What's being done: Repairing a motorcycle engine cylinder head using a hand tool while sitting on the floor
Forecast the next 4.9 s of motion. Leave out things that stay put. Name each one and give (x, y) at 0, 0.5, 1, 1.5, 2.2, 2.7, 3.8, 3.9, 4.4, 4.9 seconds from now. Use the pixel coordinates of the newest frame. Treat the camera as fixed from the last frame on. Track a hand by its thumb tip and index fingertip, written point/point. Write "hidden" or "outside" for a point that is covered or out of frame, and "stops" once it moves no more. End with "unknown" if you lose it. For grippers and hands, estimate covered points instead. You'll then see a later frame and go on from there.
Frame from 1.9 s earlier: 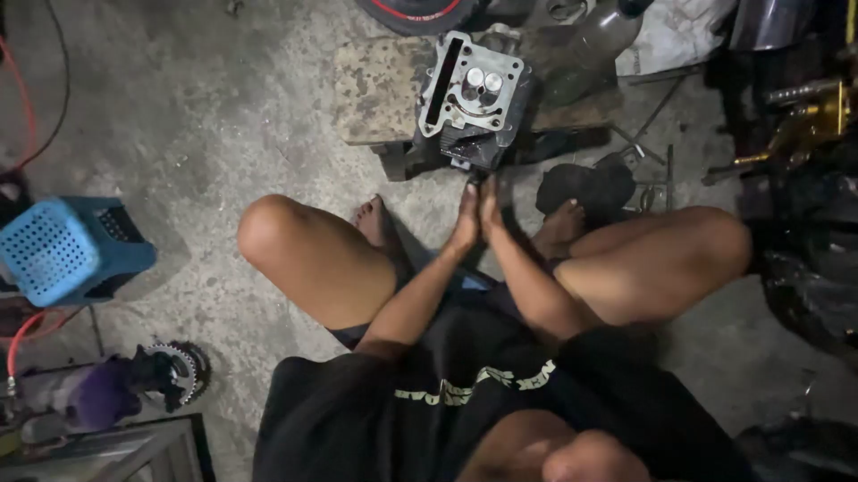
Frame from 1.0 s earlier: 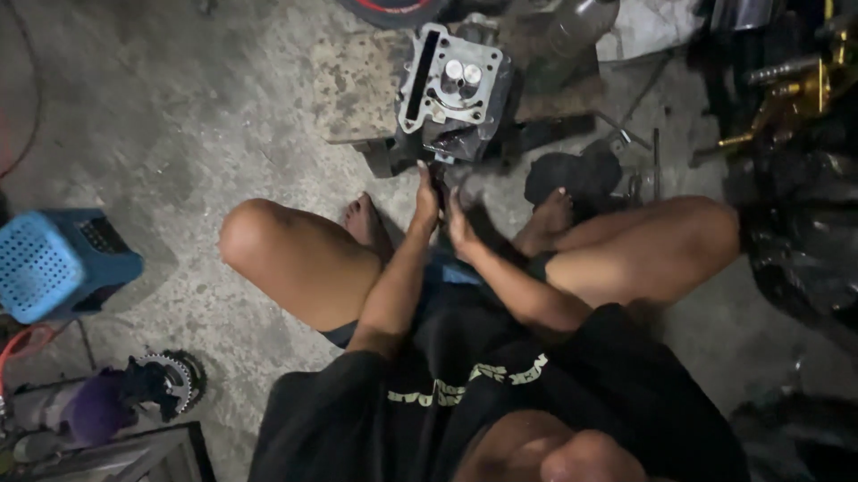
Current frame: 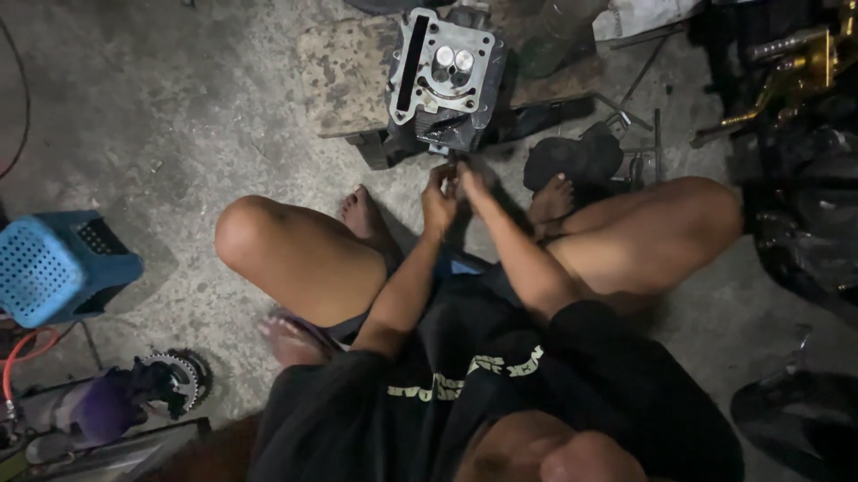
left hand: (452, 179)/(450, 166) (451, 178)/(441, 173) (455, 179)/(432, 164) (442, 179)/(435, 178) (463, 188)/(440, 158) (466, 187)/(449, 166) (450, 174)/(444, 157) (448, 175)/(431, 156) stops
right hand: (460, 158)/(457, 170) (440, 170)/(452, 169) (442, 170)/(452, 164) (438, 169)/(453, 165) (442, 160)/(458, 156) (443, 156)/(456, 153) (449, 155)/(458, 150) (437, 160)/(454, 150) (435, 163)/(453, 148) (430, 165)/(447, 150)

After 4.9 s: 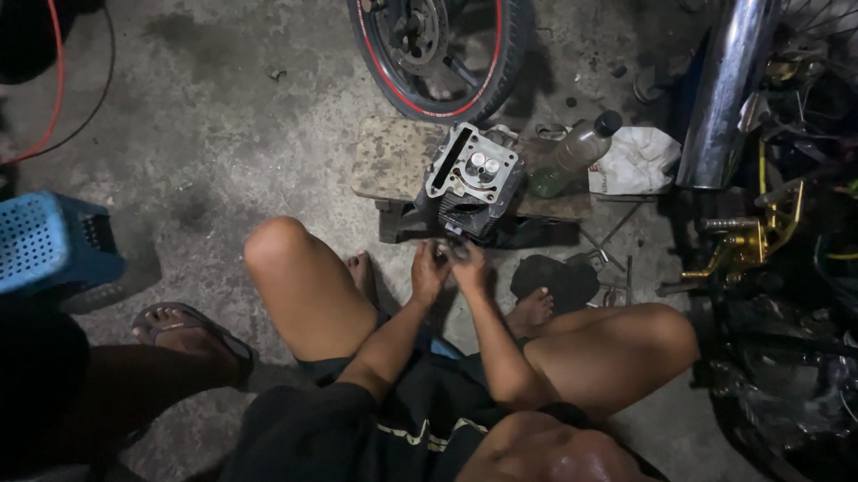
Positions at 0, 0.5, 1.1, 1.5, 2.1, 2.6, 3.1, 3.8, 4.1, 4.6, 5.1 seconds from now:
left hand: (451, 262)/(437, 241) (453, 261)/(442, 250) (452, 261)/(438, 244) (453, 256)/(445, 245) (456, 257)/(445, 252) (450, 248)/(453, 242) stops
right hand: (441, 246)/(457, 238) (443, 244)/(462, 239) (445, 246)/(464, 242) (450, 241)/(464, 241) (494, 286)/(495, 279) (485, 166)/(481, 153) (490, 162)/(483, 155) (498, 176)/(488, 164) (506, 189)/(489, 164) (480, 191)/(487, 159) (479, 189)/(486, 158)

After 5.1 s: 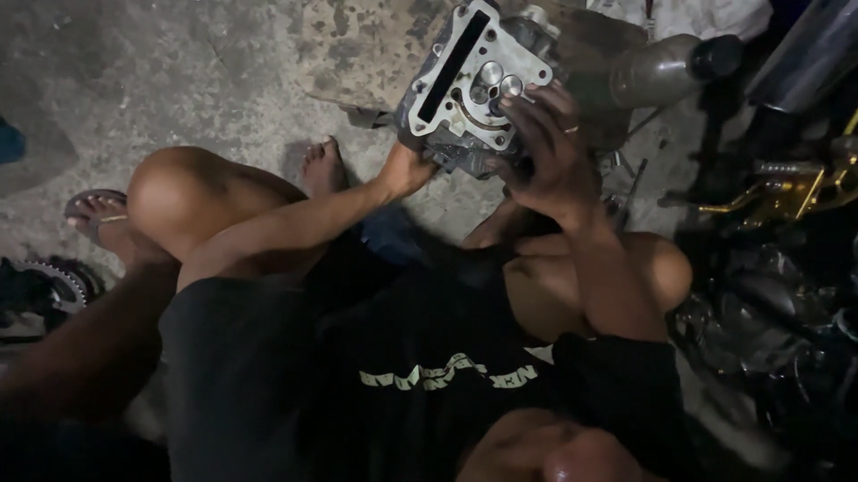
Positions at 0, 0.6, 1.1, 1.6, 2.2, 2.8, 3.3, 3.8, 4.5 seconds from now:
right hand: (486, 159)/(504, 106) (495, 159)/(516, 107) (482, 180)/(505, 105) (470, 172)/(493, 106) stops

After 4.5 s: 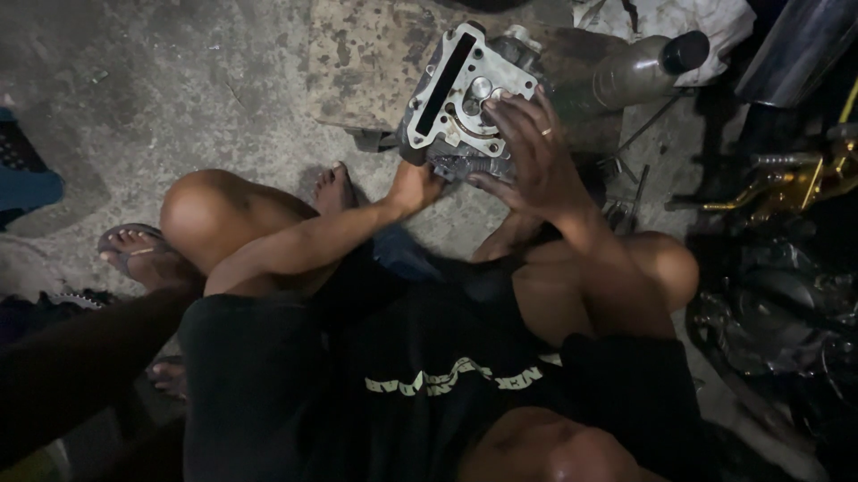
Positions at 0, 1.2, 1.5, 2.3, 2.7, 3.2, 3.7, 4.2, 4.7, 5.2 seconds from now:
finned metal cylinder head: (473, 103) (470, 116) (468, 121) (457, 131) (445, 119) (407, 104) (399, 103) (415, 97) (420, 85) (439, 95)
long thin rod tool with dark handle: hidden (422, 271) (422, 271) (422, 271) (422, 271) (422, 271) (422, 271) (470, 201) (536, 188) (573, 158)
left hand: (443, 177)/(441, 154) (418, 193)/(409, 99) (446, 161)/(411, 97) (407, 132)/(427, 113) (390, 112)/(375, 149) (380, 147)/(346, 73) (415, 163)/(355, 56) (418, 153)/(369, 64) (428, 145)/(330, 72) (472, 151)/(386, 88)
right hand: (463, 176)/(491, 109) (479, 197)/(540, 108) (469, 193)/(532, 112) (449, 138)/(490, 76) (410, 116)/(464, 51) (361, 104)/(412, 14) (404, 92)/(438, 25) (463, 248)/(472, 179) (545, 187)/(563, 176) (611, 161)/(633, 146)

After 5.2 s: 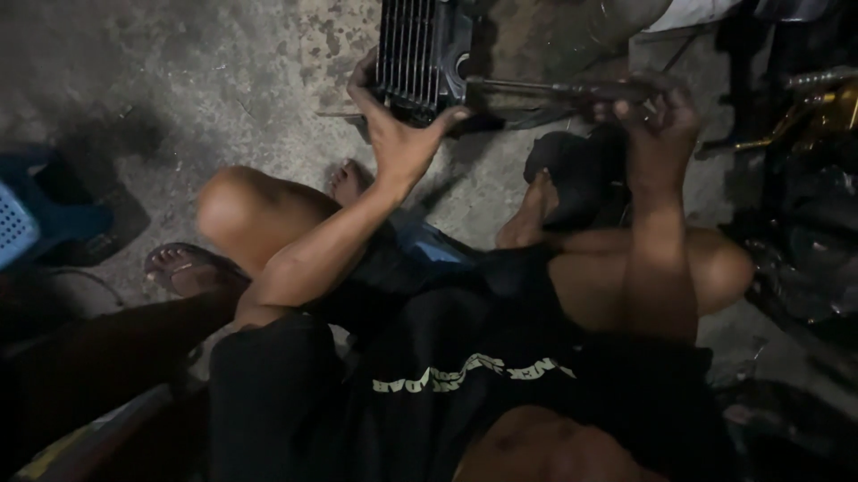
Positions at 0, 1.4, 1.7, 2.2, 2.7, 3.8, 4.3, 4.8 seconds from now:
long thin rod tool with dark handle: (563, 91) (563, 101) (565, 98) (571, 94) (561, 119) (547, 122) (564, 105) (604, 90)
left hand: (464, 109)/(370, 59) (395, 85)/(374, 39) (397, 86)/(374, 37) (399, 80)/(377, 37) (397, 82)/(373, 38) (392, 86)/(367, 41) (389, 84)/(367, 43) (392, 80)/(367, 33)
right hand: (615, 100)/(638, 80) (621, 103)/(633, 115) (621, 103)/(620, 102) (614, 110)/(627, 110) (612, 105)/(600, 87) (600, 130)/(615, 113) (605, 126)/(612, 110) (599, 120)/(610, 116)

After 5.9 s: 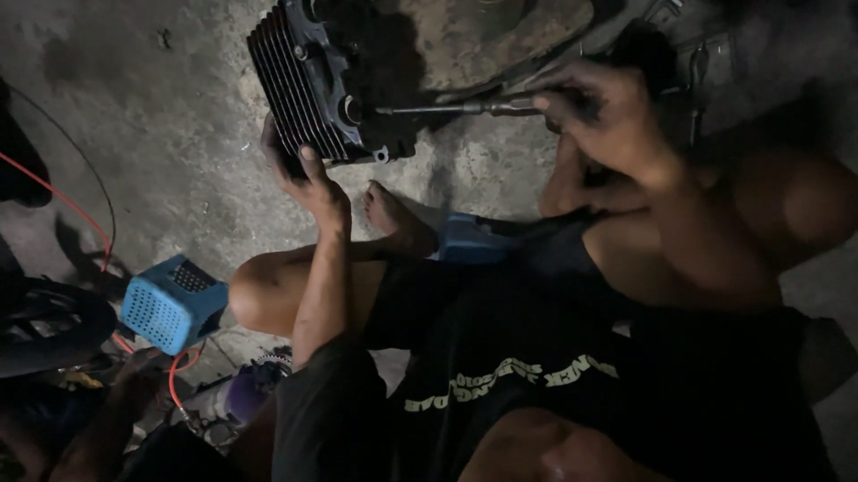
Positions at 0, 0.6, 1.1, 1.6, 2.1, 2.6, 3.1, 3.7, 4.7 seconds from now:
finned metal cylinder head: (319, 86) (317, 92) (319, 99) (318, 98) (327, 96) (329, 104) (326, 113) (324, 115) (318, 118)
long thin rod tool with dark handle: (485, 106) (481, 102) (480, 104) (495, 92) (494, 88) (499, 92) (509, 89) (505, 91) (520, 77)
left hand: (302, 148)/(271, 116) (306, 149)/(275, 119) (310, 149)/(283, 117) (317, 139)/(274, 118) (319, 134)/(282, 112) (326, 140)/(290, 122) (322, 147)/(278, 121) (318, 149)/(278, 121) (313, 150)/(274, 121)
right hand: (538, 97)/(537, 91) (533, 100)/(532, 87) (528, 109)/(536, 97) (533, 95)/(547, 79) (551, 78)/(539, 78) (560, 97)/(563, 76) (563, 105)/(578, 82) (567, 82)/(568, 60) (602, 39)/(591, 54)

